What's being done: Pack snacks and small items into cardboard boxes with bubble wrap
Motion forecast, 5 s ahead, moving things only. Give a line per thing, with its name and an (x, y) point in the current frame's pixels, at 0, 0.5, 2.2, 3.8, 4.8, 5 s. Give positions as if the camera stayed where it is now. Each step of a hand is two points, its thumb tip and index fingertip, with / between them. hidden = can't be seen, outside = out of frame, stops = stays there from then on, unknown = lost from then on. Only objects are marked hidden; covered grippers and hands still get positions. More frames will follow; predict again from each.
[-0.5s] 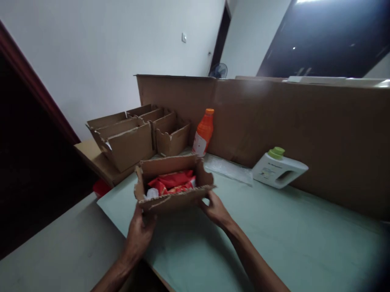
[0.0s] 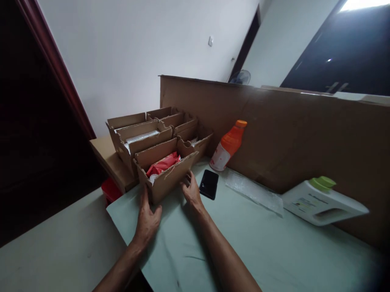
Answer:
bubble wrap sheet: hidden hidden hidden (213, 249) (270, 193) (270, 193)
right hand: (181, 183)/(188, 169) (173, 198)/(172, 186) outside outside/(260, 253) (230, 214)/(226, 209) (230, 215)/(226, 209)

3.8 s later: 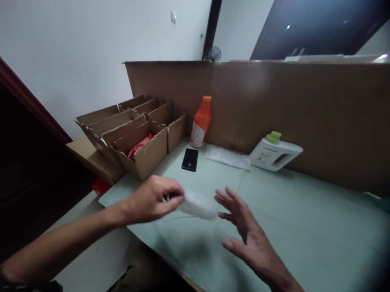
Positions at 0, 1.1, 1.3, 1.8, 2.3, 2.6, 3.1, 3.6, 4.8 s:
bubble wrap sheet: (197, 205) (237, 152) (237, 152) (237, 152) (237, 152) (237, 152) (237, 152) (237, 152) (232, 160)
curled bubble wrap strip: hidden hidden (194, 97) (244, 138) (244, 138) (244, 138) (244, 138) (244, 138) (255, 166)
small bubble wrap piece: hidden hidden hidden hidden hidden hidden hidden (142, 112) (218, 141)
left hand: (182, 201)/(184, 207) (181, 122)/(178, 120) (178, 109)/(176, 111) (194, 118)/(197, 113) (162, 117)/(161, 118) (165, 115)/(163, 114) unknown
right hand: (217, 234)/(222, 192) (210, 178)/(207, 175) (210, 178)/(207, 175) (210, 178)/(207, 176) (210, 177)/(208, 176) (211, 177)/(208, 175) (211, 177)/(209, 176) (211, 179)/(208, 176) (240, 177)/(241, 169)

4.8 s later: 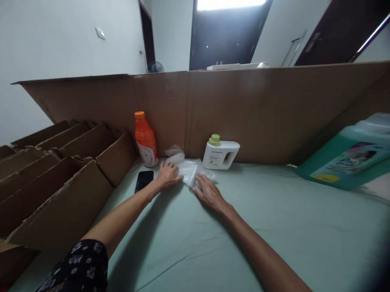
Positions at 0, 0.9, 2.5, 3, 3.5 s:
bubble wrap sheet: (185, 171) (173, 167) stops
flat bubble wrap sheet: hidden outside (178, 154) stops
left hand: (181, 176)/(178, 170) outside (40, 130)/(37, 131) unknown
right hand: (196, 186)/(195, 177) (155, 202)/(154, 198) (157, 204)/(156, 200) (158, 205)/(156, 201) (159, 206)/(154, 204)

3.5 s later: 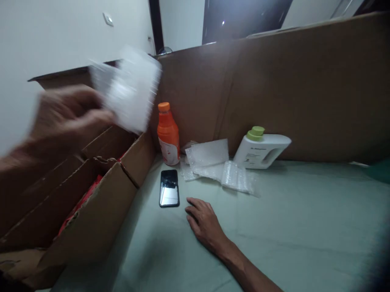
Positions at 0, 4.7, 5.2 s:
folded bubble wrap piece: (129, 89) (230, 156) (230, 156)

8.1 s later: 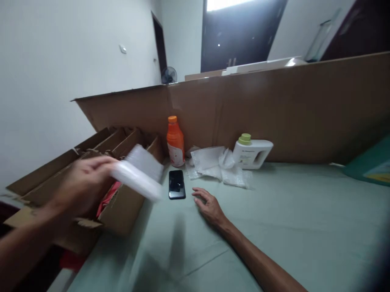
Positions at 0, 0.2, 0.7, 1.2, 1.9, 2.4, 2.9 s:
long bubble wrap sheet: (140, 172) (192, 202) (234, 249) (220, 165) (210, 166) stops
left hand: (123, 162)/(123, 165) (177, 190)/(174, 202) (229, 259)/(225, 238) (195, 162)/(193, 147) (206, 175)/(203, 164) (193, 240)/(196, 217) (210, 196)/(208, 179)
right hand: (192, 198)/(190, 196) (211, 191)/(196, 190) (234, 224)/(227, 210) (246, 164)/(254, 154) (217, 177)/(215, 168) (246, 195)/(244, 188) (248, 190)/(247, 178)

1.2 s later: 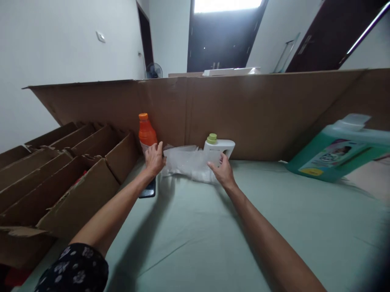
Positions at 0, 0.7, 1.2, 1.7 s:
long bubble wrap sheet: (189, 162) (183, 163) stops
left hand: (165, 159)/(164, 145) (178, 172)/(177, 162) (157, 235)/(161, 212) (177, 192)/(178, 176)
right hand: (210, 162)/(219, 152) (188, 174)/(187, 165) (210, 189)/(210, 183) (213, 185)/(213, 175)

